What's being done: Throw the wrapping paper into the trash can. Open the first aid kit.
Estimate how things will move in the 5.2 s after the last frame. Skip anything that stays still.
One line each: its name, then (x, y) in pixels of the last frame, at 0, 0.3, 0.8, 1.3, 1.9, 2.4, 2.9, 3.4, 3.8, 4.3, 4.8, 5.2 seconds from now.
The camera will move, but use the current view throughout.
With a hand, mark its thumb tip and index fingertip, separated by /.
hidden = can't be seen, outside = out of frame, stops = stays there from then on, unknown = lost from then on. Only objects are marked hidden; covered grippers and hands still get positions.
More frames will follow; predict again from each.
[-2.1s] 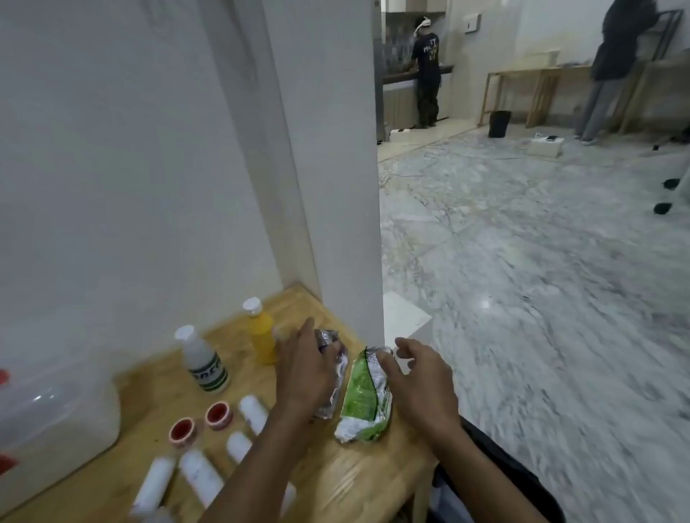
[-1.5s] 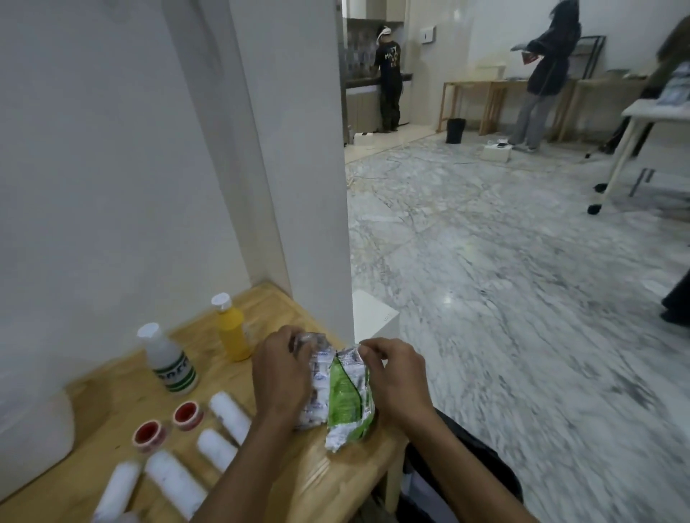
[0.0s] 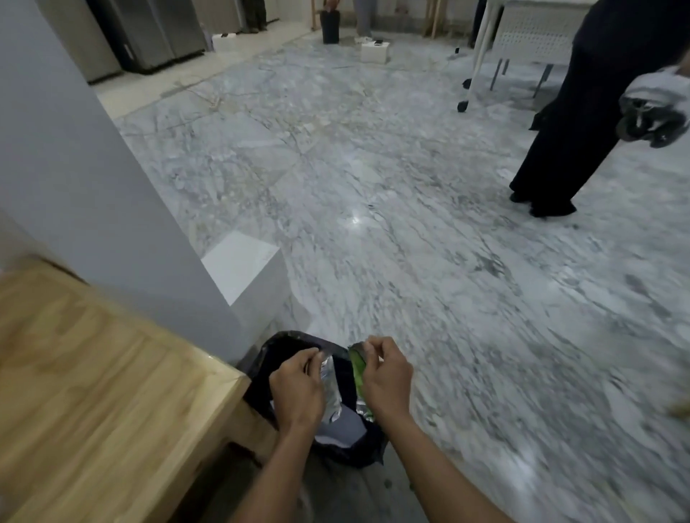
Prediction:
silver foil wrapper: (330, 389) (330, 400) (319, 423) (319, 423) hidden hidden hidden hidden hidden hidden hidden hidden
green and white wrapper: (360, 380) (345, 390) (333, 420) (333, 420) hidden hidden hidden hidden hidden hidden hidden hidden
left hand: (317, 352)/(318, 349) (322, 353)/(309, 345) (316, 353)/(303, 345) (338, 341)/(320, 322) outside unknown
right hand: (369, 342)/(365, 351) (351, 346)/(351, 347) (355, 352)/(358, 347) (378, 340)/(381, 323) outside outside unknown

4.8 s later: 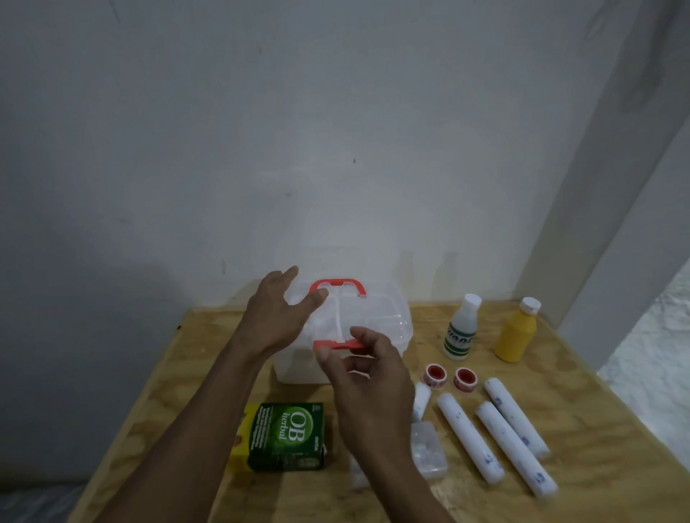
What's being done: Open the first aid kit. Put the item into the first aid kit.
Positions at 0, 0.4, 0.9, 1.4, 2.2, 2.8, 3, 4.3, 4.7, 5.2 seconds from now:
first aid kit with clear lid and red latch: (341, 333) (336, 333) (337, 328) (341, 315) (339, 309) (338, 316) stops
green and yellow OB Herbal box: (277, 437) (277, 437) (277, 437) (277, 437) (277, 437) (277, 437) (277, 437) (406, 287) (383, 299) (359, 321)
left hand: (322, 285)/(295, 262) (317, 286)/(296, 264) (294, 287)/(268, 272) (317, 319)/(285, 288) (317, 319)/(312, 299) (314, 320)/(312, 303) (318, 322)/(314, 301) (311, 316)/(315, 299) stops
right hand: (320, 344)/(347, 324) (347, 332)/(355, 321) (350, 289)/(354, 280) (348, 199)/(354, 191) (343, 180)/(353, 175) (352, 261)/(354, 246) (331, 367)/(334, 341) (426, 299)/(430, 255) (394, 299)/(392, 262) (359, 331)/(359, 305)

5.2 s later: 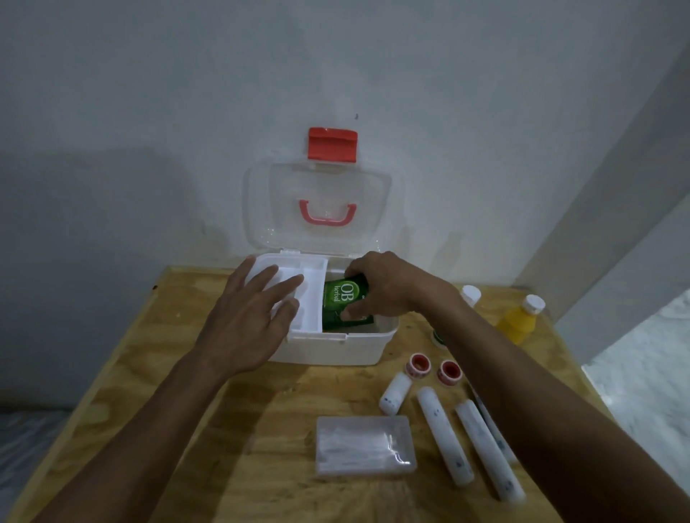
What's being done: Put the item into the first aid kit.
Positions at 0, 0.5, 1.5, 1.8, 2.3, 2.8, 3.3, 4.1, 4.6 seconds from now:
green and yellow OB Herbal box: (345, 302) (344, 312) (334, 320) stops
small clear plastic case: (365, 445) (365, 445) (365, 445) (365, 445) (365, 445) (365, 445) (365, 445) (366, 449) (408, 339)
right hand: (343, 315)/(347, 284) (347, 293)/(339, 269) (319, 281)/(328, 248) (319, 272)/(329, 248) (311, 277)/(321, 253) (303, 283)/(313, 251) (376, 379)/(376, 343) (383, 484)/(380, 406) (424, 380)/(433, 316)

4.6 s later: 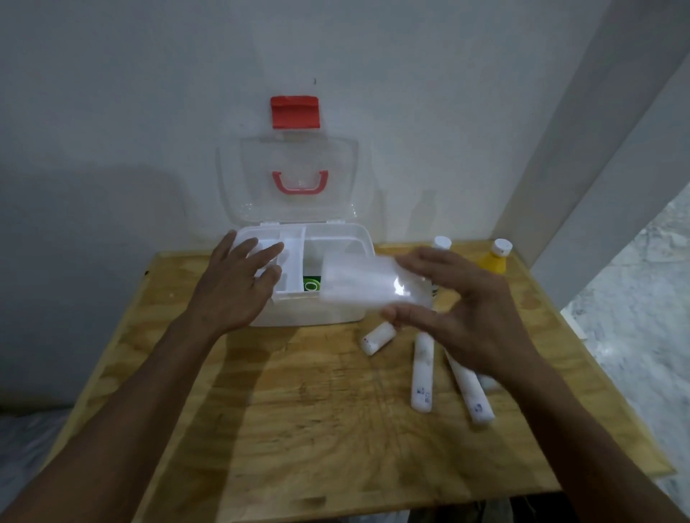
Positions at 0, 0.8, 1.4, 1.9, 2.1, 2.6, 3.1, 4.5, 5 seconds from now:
small clear plastic case: (376, 281) (330, 253) (324, 256) (319, 257) (318, 256) (318, 257) (315, 258) (325, 259) hidden
left hand: (276, 264)/(282, 242) (273, 264)/(278, 242) (273, 264)/(278, 242) (273, 263)/(278, 242) (274, 263)/(278, 242) (273, 265)/(279, 242) (274, 265)/(278, 241) (274, 261)/(272, 238) (410, 345)/(408, 319)
right hand: (390, 313)/(397, 258) (320, 263)/(326, 226) (317, 276)/(324, 239) (317, 275)/(323, 248) (318, 272)/(324, 244) (325, 270)/(326, 248) (311, 253)/(315, 230) (381, 220)/(376, 214) (437, 322)/(432, 316)

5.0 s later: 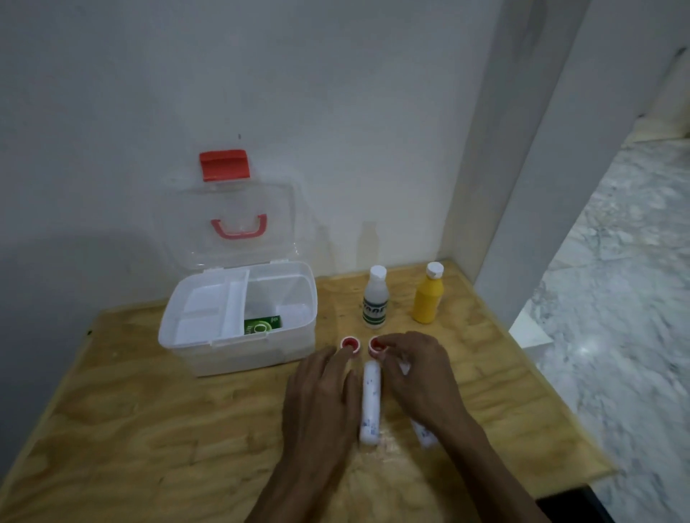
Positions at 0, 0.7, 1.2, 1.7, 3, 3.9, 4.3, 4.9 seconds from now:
red and white tape roll: (349, 345) (352, 353) (331, 353) (183, 322) (187, 297) stops
red and white tape roll: (377, 346) (376, 352) (373, 340) (239, 297) (212, 287) stops
left hand: (354, 377)/(352, 351) (353, 364)/(355, 357) (329, 369)/(330, 355) (181, 331)/(182, 321) (189, 294)/(186, 289) (382, 295)/(373, 261) (384, 285)/(379, 264) (384, 278)/(382, 269)
right hand: (380, 350)/(375, 344) (380, 355)/(375, 351) (371, 348)/(371, 347) (230, 302)/(233, 301) (202, 284)/(208, 275) (433, 278)/(448, 257) (426, 282)/(436, 263) (430, 276)/(437, 265)

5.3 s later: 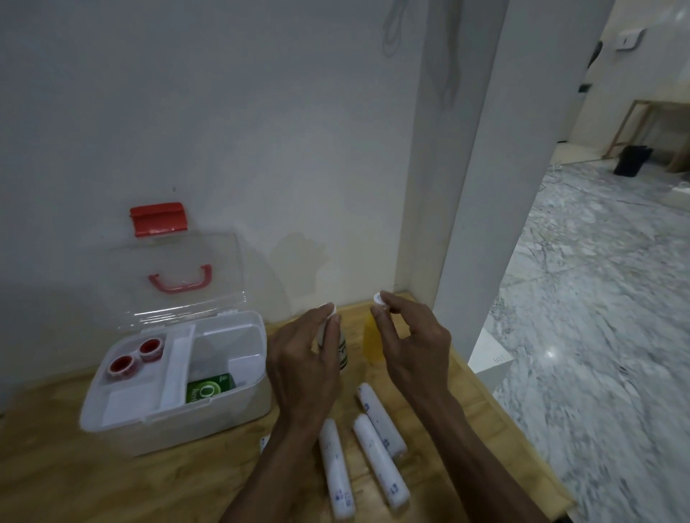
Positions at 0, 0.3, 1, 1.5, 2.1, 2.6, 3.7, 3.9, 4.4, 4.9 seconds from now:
white bottle with green label: (333, 339) (298, 334) (190, 326) (214, 335) (220, 338) (222, 351) (221, 344) stops
yellow bottle with white cap: (375, 329) (340, 317) (229, 318) (238, 333) (242, 352) (243, 358) (245, 351) stops
short white bandage roll: (266, 443) (266, 443) (266, 443) (266, 443) (266, 443) (266, 443) (266, 443) (281, 441) (284, 439) (105, 415)
long white bandage roll: (336, 469) (336, 469) (336, 469) (336, 469) (336, 469) (336, 469) (336, 469) (334, 460) (342, 457) (194, 372)
left hand: (336, 320)/(331, 305) (298, 307)/(289, 289) (180, 292)/(175, 276) (207, 297)/(204, 291) (219, 302)/(218, 300) (223, 319)/(223, 313) (288, 429)/(284, 407) (286, 448)/(285, 433) (281, 457)/(278, 433) (109, 431)/(96, 410)
right hand: (378, 309)/(384, 294) (342, 294)/(348, 277) (225, 290)/(230, 275) (233, 311)/(238, 298) (237, 331)/(241, 320) (233, 336)/(241, 333) (337, 426)/(343, 409) (321, 469)/(337, 447) (333, 460)/(339, 448) (179, 376)/(192, 358)

